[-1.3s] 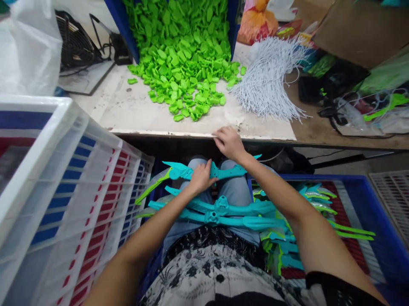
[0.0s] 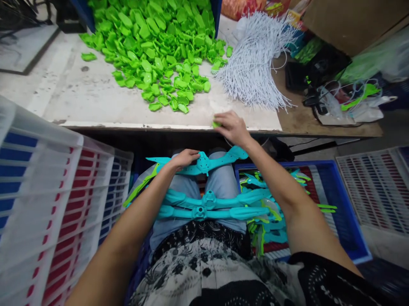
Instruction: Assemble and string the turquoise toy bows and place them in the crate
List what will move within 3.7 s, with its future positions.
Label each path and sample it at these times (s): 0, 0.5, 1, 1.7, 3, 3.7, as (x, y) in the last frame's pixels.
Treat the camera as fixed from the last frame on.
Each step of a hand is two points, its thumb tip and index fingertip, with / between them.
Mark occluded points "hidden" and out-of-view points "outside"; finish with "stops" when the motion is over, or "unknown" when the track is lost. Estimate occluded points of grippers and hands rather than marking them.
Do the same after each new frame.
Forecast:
small green plastic cap: (216, 125) (202, 164) (203, 162) (204, 159) hidden hidden
small green plastic cap: hidden hidden hidden (187, 102) (207, 163) (208, 163)
left hand: (204, 155)/(205, 157) (205, 152)/(204, 159) (206, 159)/(205, 159) (201, 172)/(205, 155) (208, 156)/(205, 158) (206, 162)/(204, 159)
right hand: (214, 131)/(211, 126) (204, 168)/(201, 166) (201, 166)/(200, 150) (188, 106)/(186, 99) (207, 169)/(206, 165) (207, 169)/(204, 164)

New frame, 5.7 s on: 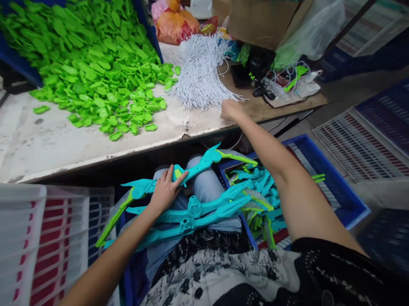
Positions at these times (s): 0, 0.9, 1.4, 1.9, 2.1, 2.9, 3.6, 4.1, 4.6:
turquoise toy bow with green tips: (178, 176) (177, 175) (177, 175) (179, 175) (181, 175) (190, 177) stops
white bowstring: hidden (246, 138) (239, 143) (175, 175) (193, 190) (155, 202) (152, 186) (148, 191) (147, 192)
left hand: (181, 185)/(186, 172) (245, 170)/(247, 169) (245, 172)/(244, 175) (106, 184)/(115, 188) (117, 198)/(122, 201) (93, 197)/(97, 198) (87, 171)/(93, 173) (84, 174)/(88, 176) (70, 176)/(73, 181)
right hand: (221, 116)/(221, 111) (257, 166)/(254, 168) (252, 169)/(253, 161) (254, 167)/(257, 154) (243, 157)/(241, 148) (177, 178)/(167, 171) (176, 180)/(168, 172) stops

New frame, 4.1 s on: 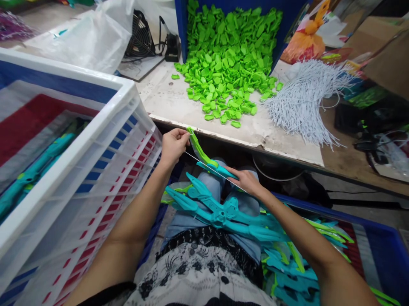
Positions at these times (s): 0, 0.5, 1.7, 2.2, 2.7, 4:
turquoise toy bow with green tips: (242, 181) (242, 182) (243, 183) (241, 184) (231, 183) (239, 188)
white bowstring: (216, 172) (216, 172) (218, 175) (216, 177) (213, 179) (262, 189)
left hand: (190, 133)/(189, 136) (185, 131)/(182, 134) (188, 134)/(187, 138) (190, 136)/(186, 135) (184, 145)/(181, 143) (182, 138)/(182, 138)
right hand: (229, 178)/(225, 167) (229, 178)/(224, 167) (229, 178)/(224, 167) (228, 180)/(225, 169) (185, 141)/(187, 142) (184, 135)/(181, 136)

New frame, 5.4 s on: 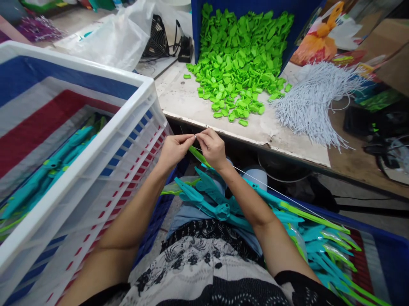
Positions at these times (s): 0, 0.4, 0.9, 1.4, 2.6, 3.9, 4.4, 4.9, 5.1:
turquoise toy bow with green tips: (249, 187) (251, 188) (242, 175) (236, 105) (108, 200) hidden hidden hidden hidden
turquoise toy bow with green tips: (234, 205) (234, 205) (234, 205) (234, 205) (234, 205) (243, 198) (235, 189) (236, 177) (235, 175)
white bowstring: (272, 189) (271, 191) (269, 171) (236, 16) (73, 206) hidden hidden hidden hidden
left hand: (196, 138)/(197, 138) (196, 138)/(199, 138) (225, 152)/(229, 139) (195, 119)/(197, 83) (97, 212)/(97, 206) unknown
right hand: (198, 138)/(193, 139) (204, 136)/(200, 138) (245, 181)/(245, 167) (249, 148)/(256, 124) (220, 163)/(222, 155) (226, 187)/(228, 183) (238, 186)/(236, 175) (258, 134)/(254, 132) (255, 109)/(255, 106)

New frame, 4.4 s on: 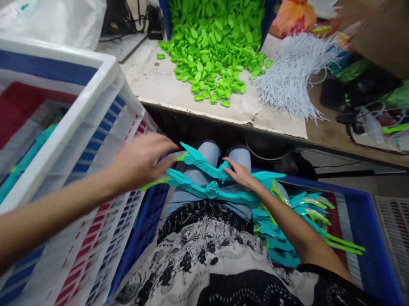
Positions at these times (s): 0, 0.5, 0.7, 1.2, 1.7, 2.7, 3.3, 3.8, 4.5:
turquoise toy bow with green tips: (225, 172) (224, 161) (224, 159) (225, 159) (224, 158) (229, 157) (229, 156) (224, 162) (225, 162)
small green plastic cap: hidden hidden hidden (246, 102) (238, 113) (233, 155) (230, 159) hidden hidden
small green plastic cap: hidden hidden hidden hidden (240, 103) (240, 103) (240, 103) (240, 103) (241, 114)
left hand: (188, 166)/(190, 156) (220, 168)/(223, 156) (222, 165)/(222, 154) (224, 164)/(223, 154) (222, 163)/(225, 150) (234, 148)/(231, 151) (236, 155)/(228, 151) (224, 161)/(233, 155) (231, 156)/(231, 154)
right hand: (225, 168)/(223, 158) (239, 113)/(236, 113) (235, 88)/(236, 85) (248, 102)/(246, 104) (241, 113)/(238, 106) (233, 161)/(231, 156) (230, 160)/(236, 146) (241, 106)/(239, 103) (241, 114)/(240, 112)

